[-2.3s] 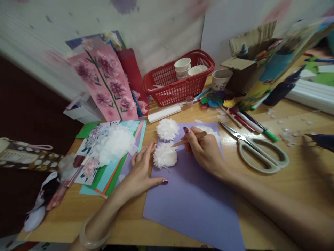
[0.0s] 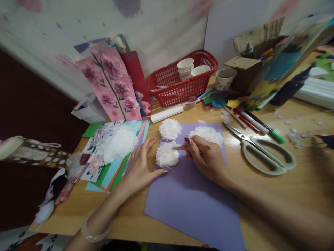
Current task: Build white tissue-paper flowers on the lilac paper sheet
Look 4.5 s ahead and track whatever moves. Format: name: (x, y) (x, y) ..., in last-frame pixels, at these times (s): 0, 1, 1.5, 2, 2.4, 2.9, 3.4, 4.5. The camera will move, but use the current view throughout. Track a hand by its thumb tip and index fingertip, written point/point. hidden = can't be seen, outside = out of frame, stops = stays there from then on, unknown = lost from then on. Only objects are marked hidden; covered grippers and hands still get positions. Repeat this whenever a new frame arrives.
left hand: (163, 167)/(153, 137) (166, 173)/(154, 134) (166, 173)/(155, 135) (167, 173)/(155, 135) (166, 173)/(155, 136) (166, 173)/(155, 136) (166, 173)/(155, 135) (167, 169)/(162, 137)

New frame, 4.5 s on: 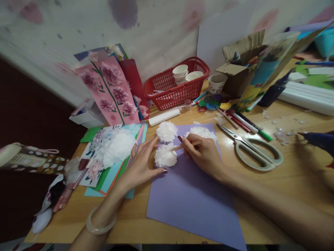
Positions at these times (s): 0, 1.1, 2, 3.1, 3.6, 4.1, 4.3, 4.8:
wooden sculpting stick: (187, 145) (193, 145) (198, 140) (193, 146) (190, 148) (187, 149) (187, 148) (195, 141)
lilac paper sheet with white flowers: (193, 184) (206, 181) (200, 181) stops
small white tissue piece: hidden hidden hidden (152, 146) (166, 155) (164, 157) (164, 157) (166, 154)
left hand: (166, 170)/(160, 139) (177, 188)/(165, 137) (172, 187)/(160, 140) (149, 144)/(143, 131) (163, 153)/(156, 136) (164, 155)/(158, 138) stops
right hand: (180, 137)/(187, 153) (186, 134)/(195, 153) (199, 124)/(196, 141) (196, 134)/(190, 149) (192, 133)/(187, 149) (193, 130)/(188, 145) (194, 129)/(189, 145) (202, 124)/(197, 139)

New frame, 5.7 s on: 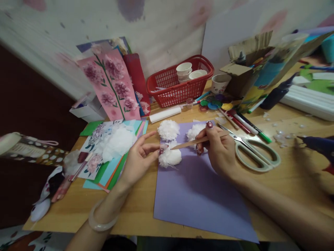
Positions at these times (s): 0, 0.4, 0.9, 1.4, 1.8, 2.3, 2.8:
wooden sculpting stick: (197, 142) (193, 144) (195, 142) (191, 147) (184, 148) (193, 145) (203, 141)
small white tissue piece: (166, 149) (172, 147) (173, 146) (173, 149) hidden hidden hidden
left hand: (164, 150)/(157, 133) (168, 147)/(162, 129) (167, 148)/(162, 129) (166, 149)/(162, 130) (167, 173)/(157, 134) (168, 174)/(156, 135) (170, 158)/(171, 153)
right hand: (206, 123)/(196, 140) (193, 131)/(189, 147) (197, 129)/(191, 144) (190, 138)/(189, 152) (182, 140)/(186, 153) (192, 131)/(192, 150) (211, 116)/(203, 138)

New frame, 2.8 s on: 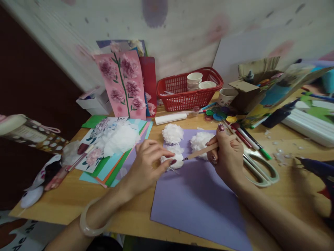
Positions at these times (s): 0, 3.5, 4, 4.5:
wooden sculpting stick: (209, 149) (184, 245) (177, 235) (172, 228)
left hand: (174, 161)/(175, 156) (135, 203)/(145, 211) (111, 185)/(118, 202) (141, 202)/(152, 203)
right hand: (220, 126)/(209, 146) (184, 247)/(170, 244) unknown

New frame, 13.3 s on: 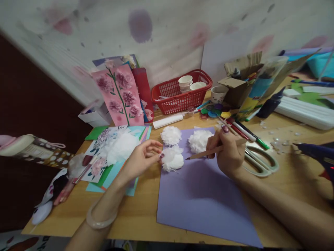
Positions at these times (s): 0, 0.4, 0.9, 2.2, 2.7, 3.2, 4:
wooden sculpting stick: (214, 151) (198, 161) (190, 162) (195, 174) (199, 179) (203, 170) (197, 160)
small white tissue piece: (165, 156) (174, 160) hidden hidden hidden hidden hidden
small white tissue piece: hidden hidden hidden hidden hidden (145, 138) (175, 152)
left hand: (163, 155)/(162, 147) (168, 161)/(170, 151) (169, 180)/(160, 147) (117, 146)/(119, 143) (133, 133)/(135, 129) (145, 137)/(145, 140) (172, 153)/(175, 153)
right hand: (220, 127)/(209, 152) (197, 148)/(193, 164) (186, 153)/(190, 166) (194, 171)/(189, 177) (198, 178)/(190, 183) (203, 165)/(196, 174) (196, 148)/(192, 162)

